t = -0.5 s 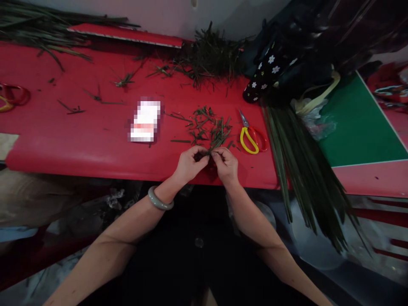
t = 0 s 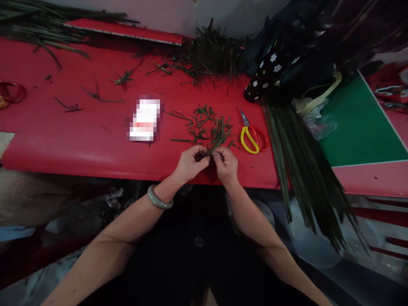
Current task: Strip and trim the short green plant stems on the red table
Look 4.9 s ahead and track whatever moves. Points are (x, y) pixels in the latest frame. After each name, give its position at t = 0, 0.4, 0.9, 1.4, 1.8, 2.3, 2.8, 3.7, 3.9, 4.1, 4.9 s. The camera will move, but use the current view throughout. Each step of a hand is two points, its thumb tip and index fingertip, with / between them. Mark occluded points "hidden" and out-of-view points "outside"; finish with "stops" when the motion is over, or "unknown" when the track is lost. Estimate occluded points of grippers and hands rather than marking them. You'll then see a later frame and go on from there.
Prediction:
left hand: (209, 158)/(207, 156) (209, 156)/(207, 154) (212, 159)/(212, 151) (210, 158)/(210, 154) (207, 155)/(209, 156) (211, 159)/(212, 152) (206, 152)/(204, 148) (211, 158)/(211, 153) (211, 157)/(210, 155) stops
right hand: (214, 152)/(212, 155) (216, 150)/(213, 148) (221, 148)/(219, 149) (214, 151)/(213, 154) (215, 150)/(213, 152) (216, 149)/(214, 152) (213, 154)/(210, 152) (214, 154)/(212, 155) (215, 154)/(213, 155) (215, 154)/(213, 155) (219, 154)/(217, 155)

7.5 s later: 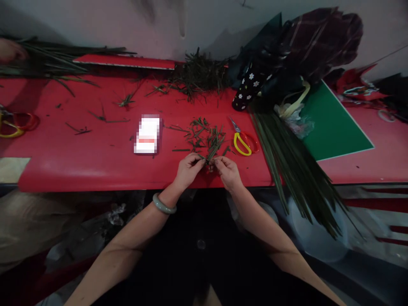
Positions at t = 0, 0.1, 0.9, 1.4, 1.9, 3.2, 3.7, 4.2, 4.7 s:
left hand: (204, 161)/(205, 163) (205, 162)/(205, 164) (208, 164)/(209, 165) (209, 165)/(211, 163) (209, 169)/(211, 168) (205, 161)/(206, 164) (202, 158)/(203, 157) (209, 164)/(210, 165) (207, 162)/(208, 166)
right hand: (216, 160)/(212, 163) (216, 160)/(211, 162) (212, 164)/(211, 164) (215, 166)/(215, 164) (214, 169)/(215, 167) (216, 165)/(214, 166) stops

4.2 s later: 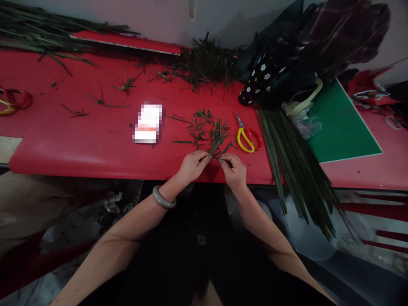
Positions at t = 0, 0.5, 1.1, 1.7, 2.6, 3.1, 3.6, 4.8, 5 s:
small green woven leaf piece: (214, 153) (214, 152) (212, 152) (212, 152) (211, 153) (211, 153) (211, 153) (205, 150) (205, 150)
left hand: (211, 158)/(212, 159) (209, 155)/(210, 160) (206, 154)/(209, 153) (206, 154)/(207, 155) (210, 157)/(211, 156) (208, 155)/(210, 157) (207, 154)/(210, 159) (203, 152)/(203, 146) (203, 152)/(204, 148)
right hand: (220, 160)/(219, 160) (220, 158)/(218, 157) (218, 155)/(219, 148) (214, 151)/(212, 151) (213, 153)/(212, 153) (214, 153)/(211, 151) (214, 150)/(213, 150) (207, 152)/(203, 148) (208, 153)/(205, 148)

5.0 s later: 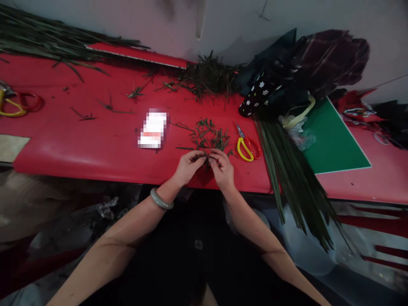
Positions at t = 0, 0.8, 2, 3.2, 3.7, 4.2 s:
small green woven leaf piece: (207, 157) (210, 161) (212, 155) (214, 153) stops
left hand: (205, 159)/(206, 155) (210, 164)/(209, 164) (210, 153)/(209, 151) (210, 154)/(213, 146) stops
right hand: (210, 160)/(208, 155) (213, 158)/(212, 159) (214, 148)/(213, 149) (221, 147)/(219, 147) (217, 148)/(217, 148) (220, 146)/(220, 148)

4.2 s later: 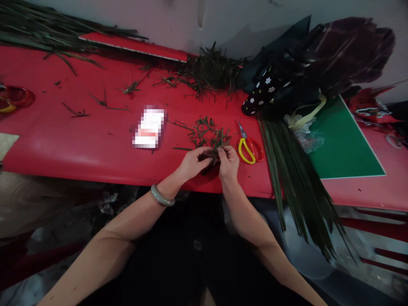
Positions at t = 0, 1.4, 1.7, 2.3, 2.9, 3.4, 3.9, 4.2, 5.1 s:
small green woven leaf piece: (215, 156) (209, 157) (206, 158) (212, 156) stops
left hand: (211, 159)/(213, 151) (207, 153)/(208, 152) (209, 160)/(210, 161) (210, 155)/(211, 152) (209, 156)/(208, 154) (207, 153)/(207, 153) (206, 151)/(205, 151) (208, 154)/(208, 154) (210, 156)/(209, 151)
right hand: (219, 148)/(219, 150) (212, 154)/(211, 154) (208, 156)/(207, 152) (218, 149)/(217, 149) (211, 152)/(212, 155) (208, 154)/(210, 150) (207, 155)/(208, 151) (212, 152)/(214, 152) (212, 152)/(211, 150)

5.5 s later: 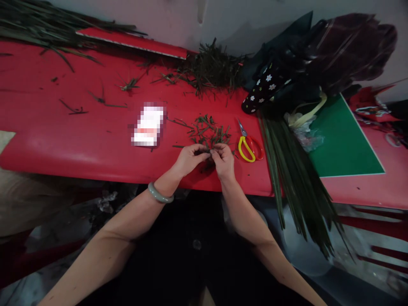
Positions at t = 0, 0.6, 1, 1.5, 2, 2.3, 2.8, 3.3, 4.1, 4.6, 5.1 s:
left hand: (210, 154)/(209, 152) (206, 150)/(205, 146) (207, 151)/(206, 147) (209, 154)/(206, 151) (207, 151)/(206, 148) (209, 153)/(207, 151) (205, 150)/(202, 147) (208, 154)/(206, 147) (210, 155)/(210, 152) (210, 154)/(207, 148) (211, 154)/(210, 151)
right hand: (212, 150)/(215, 146) (205, 155)/(203, 155) (211, 151)/(208, 152) (213, 150)/(211, 151) (211, 151)/(209, 151) (211, 151)/(210, 151) (212, 152)/(209, 152) (212, 151)/(211, 151) (212, 150)/(212, 151) stops

